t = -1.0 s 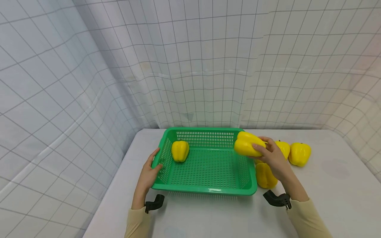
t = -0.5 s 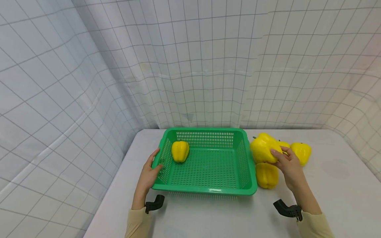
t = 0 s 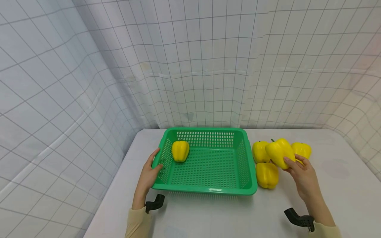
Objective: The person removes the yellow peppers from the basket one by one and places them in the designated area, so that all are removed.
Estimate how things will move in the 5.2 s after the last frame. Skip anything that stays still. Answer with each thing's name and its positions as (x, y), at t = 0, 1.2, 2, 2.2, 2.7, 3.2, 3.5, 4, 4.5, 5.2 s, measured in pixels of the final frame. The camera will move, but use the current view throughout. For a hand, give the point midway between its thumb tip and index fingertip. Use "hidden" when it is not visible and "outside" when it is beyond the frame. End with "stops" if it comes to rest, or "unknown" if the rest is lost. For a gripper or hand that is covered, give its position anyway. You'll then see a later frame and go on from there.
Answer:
yellow bell pepper: (280, 153) (291, 174) stops
right hand: (283, 156) (291, 178) (291, 180) (291, 180) (292, 180) (290, 180) (290, 181) (295, 174) (280, 156) (228, 141)

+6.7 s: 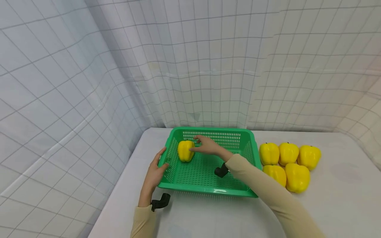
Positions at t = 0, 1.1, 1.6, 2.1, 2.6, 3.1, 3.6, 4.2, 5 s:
yellow bell pepper: (186, 151) (186, 151) (186, 154) (188, 158) (192, 159) (196, 157) (199, 152) (204, 148) (222, 144)
right hand: (185, 144) (179, 147) (180, 151) (182, 154) (185, 155) (190, 153) (192, 148) (197, 144) (215, 139)

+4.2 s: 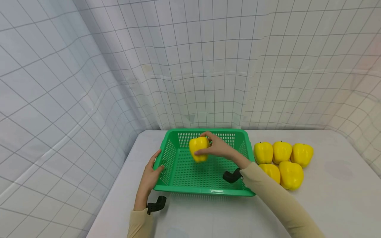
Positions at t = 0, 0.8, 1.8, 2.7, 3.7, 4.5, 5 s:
yellow bell pepper: (199, 149) (216, 144) (254, 151) (291, 155) (318, 169) (319, 178) (317, 177)
right hand: (192, 145) (210, 140) (251, 145) (289, 148) (318, 164) (320, 173) (319, 173)

